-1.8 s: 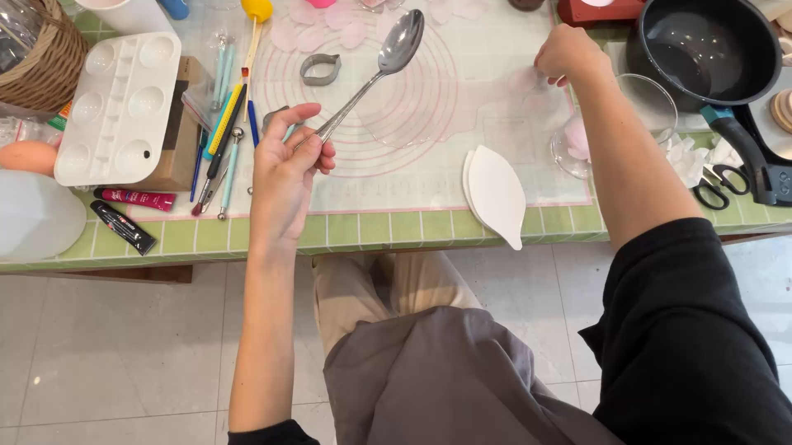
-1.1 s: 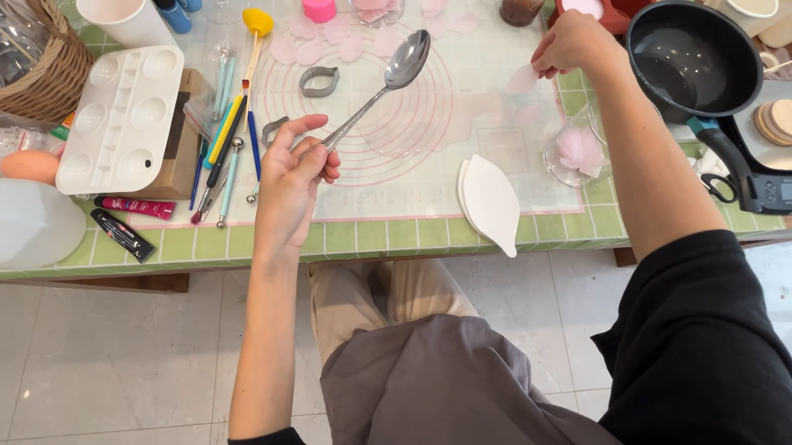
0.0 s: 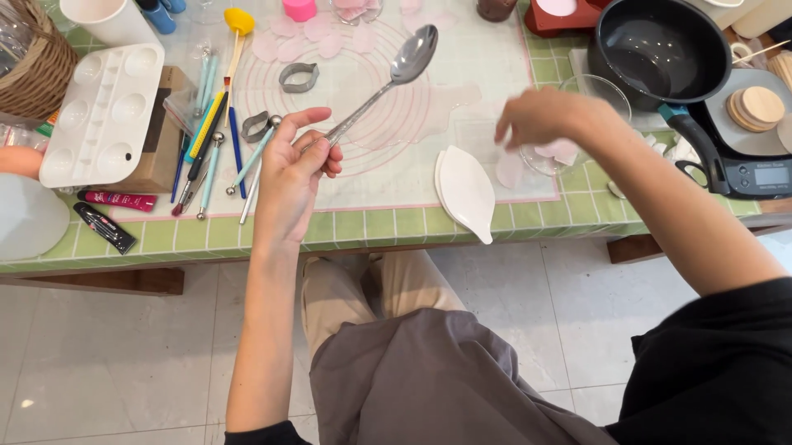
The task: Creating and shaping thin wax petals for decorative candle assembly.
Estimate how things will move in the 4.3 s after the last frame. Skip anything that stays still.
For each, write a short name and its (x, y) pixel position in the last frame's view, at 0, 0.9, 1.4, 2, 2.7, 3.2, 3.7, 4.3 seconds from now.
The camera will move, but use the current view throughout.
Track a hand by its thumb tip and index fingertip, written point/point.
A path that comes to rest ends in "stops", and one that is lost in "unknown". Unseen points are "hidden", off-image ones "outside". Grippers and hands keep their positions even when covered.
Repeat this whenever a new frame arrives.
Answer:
metal spoon: (382, 91) (385, 87) (386, 86) (379, 86) (379, 85) (362, 76) (442, 106) (438, 99)
left hand: (328, 145)/(328, 114) (332, 140)/(331, 111) (331, 139)/(330, 108) (325, 140)/(324, 110) (325, 141)/(323, 109) (337, 152)/(343, 122) (420, 116)/(415, 109) (422, 108)/(418, 106)
right hand: (508, 150)/(498, 142) (507, 92)/(510, 98) (512, 89)/(513, 97) (507, 91)/(516, 97) (492, 98)/(500, 90) (535, 54)/(536, 44) (533, 184)/(538, 177) (530, 182)/(531, 176)

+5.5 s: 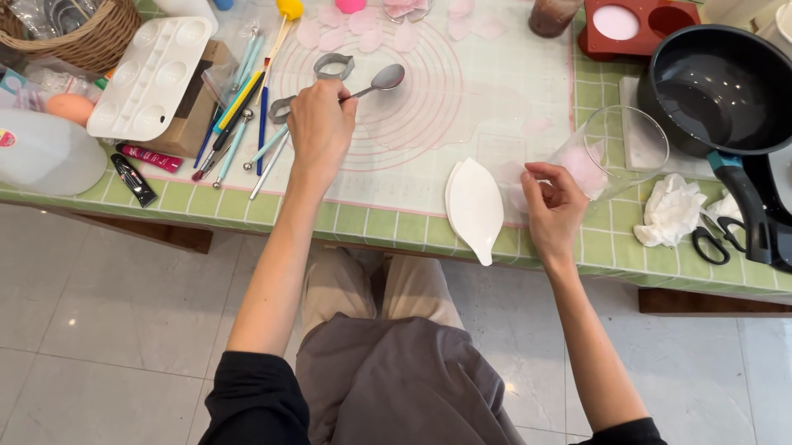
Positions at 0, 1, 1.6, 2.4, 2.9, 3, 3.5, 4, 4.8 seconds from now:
metal spoon: (364, 93) (398, 93) (442, 106) (432, 129) (439, 129) (423, 124) (399, 125) (374, 136) (421, 120)
left hand: (352, 99)/(346, 101) (391, 101)/(383, 103) (428, 116)/(425, 115) (406, 136)/(404, 128) (413, 133)/(414, 127) (398, 130)/(397, 125) (370, 135)/(370, 126) (340, 139)/(339, 130) (387, 115)/(388, 110)

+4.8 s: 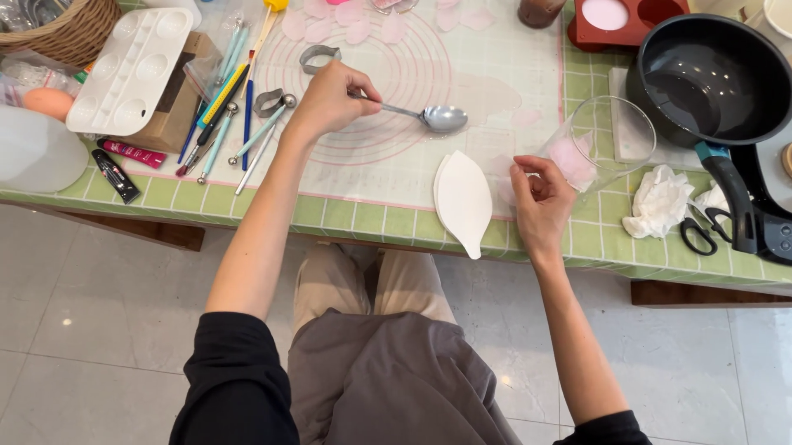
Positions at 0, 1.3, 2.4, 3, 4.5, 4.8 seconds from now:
metal spoon: (410, 112) (436, 82) (328, 103) (351, 85) (327, 132) (338, 137)
left hand: (376, 108)/(376, 103) (410, 83)/(408, 81) (309, 113)/(306, 112) (336, 93)/(334, 94) (308, 146)/(302, 143) (317, 151)/(313, 150)

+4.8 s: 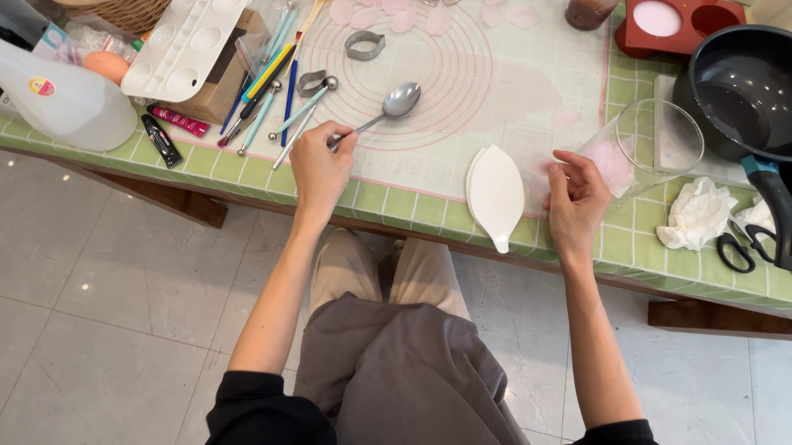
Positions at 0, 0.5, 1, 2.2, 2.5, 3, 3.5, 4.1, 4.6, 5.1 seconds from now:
metal spoon: (375, 121) (406, 123) (405, 121) (469, 106) (470, 111) (483, 88) (430, 88) (419, 87) (419, 71) (415, 71)
left hand: (353, 134)/(349, 132) (385, 134)/(382, 132) (383, 129)/(382, 126) (442, 108)/(441, 104) (441, 113)/(444, 107) (457, 91)/(457, 87) (404, 92)/(403, 88) (390, 93)/(389, 88) (388, 83)/(386, 77) (384, 82)/(382, 78)
right hand: (553, 167)/(554, 155) (554, 168)/(555, 156) (553, 168)/(553, 156) (550, 167)/(551, 155) (546, 166)/(548, 155) (548, 163)/(547, 154) (594, 203)/(593, 192) (635, 188)/(633, 187) (579, 90)/(585, 99) (583, 111)/(591, 118)

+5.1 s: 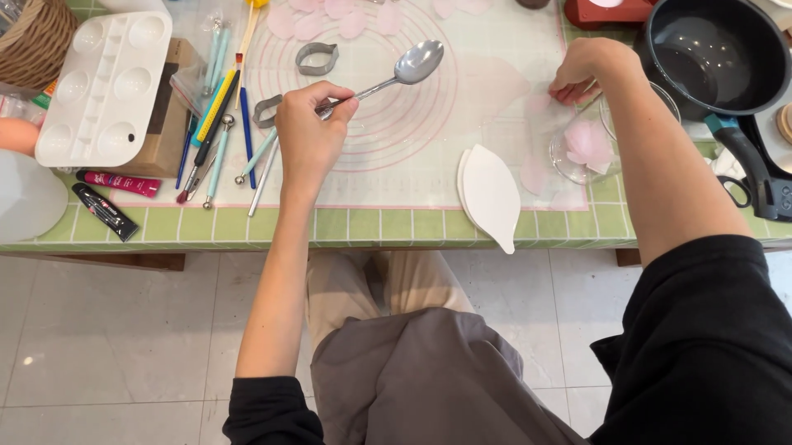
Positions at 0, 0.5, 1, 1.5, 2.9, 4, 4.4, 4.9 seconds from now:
metal spoon: (385, 84) (385, 85) (379, 94) (438, 109) (437, 74) (418, 118) (416, 105) (457, 99)
thin pink wax petal: (538, 104) (538, 104) (543, 109) (589, 52) (591, 189) (590, 191) stops
left hand: (353, 101)/(350, 95) (354, 102)/(350, 95) (349, 111)/(344, 104) (412, 118)/(409, 111) (413, 78)/(416, 78) (391, 127)/(390, 124) (393, 116)/(390, 112) (434, 108)/(434, 106)
right hand: (551, 92)/(559, 98) (551, 82)/(563, 95) (548, 100)/(555, 101) (603, 44)/(602, 48) (603, 190)/(600, 180) stops

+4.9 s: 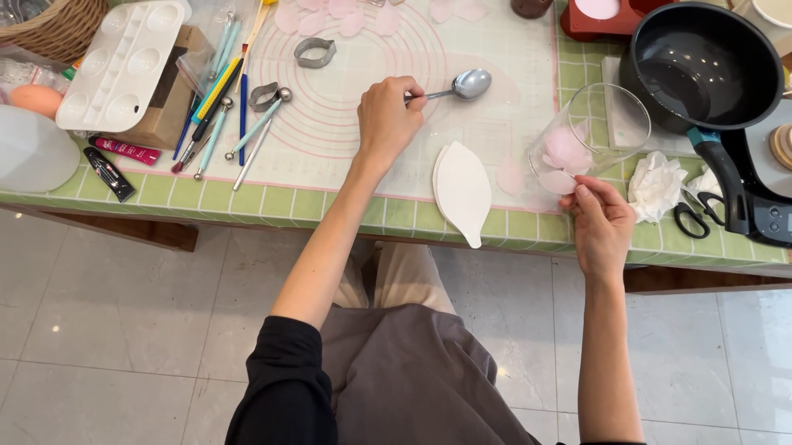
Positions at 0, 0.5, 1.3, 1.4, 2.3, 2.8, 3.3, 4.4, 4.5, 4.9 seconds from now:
metal spoon: (443, 93) (418, 76) (363, 90) (375, 107) (358, 118) (313, 96) (323, 86) (639, 65) (625, 72) (643, 80)
thin pink wax petal: (558, 182) (557, 180) (558, 179) (558, 180) (556, 179) (555, 180) (556, 178) (543, 185) (540, 185) (545, 178)
left hand: (421, 101)/(421, 99) (398, 82)/(400, 80) (343, 101)/(340, 98) (351, 118)/(349, 113) (331, 128)/(328, 122) (290, 109)/(285, 104) (298, 101)/(295, 104) (619, 48)/(617, 42) (610, 58)/(608, 49) (623, 39)/(602, 8)
right hand: (583, 190)/(578, 178) (584, 190)/(579, 178) (582, 187)/(579, 177) (582, 186)/(578, 176) (579, 187)/(576, 176) (579, 187)/(575, 177) (580, 187)/(577, 176) (565, 194)/(560, 181) (562, 194)/(557, 181) (568, 186)/(563, 175)

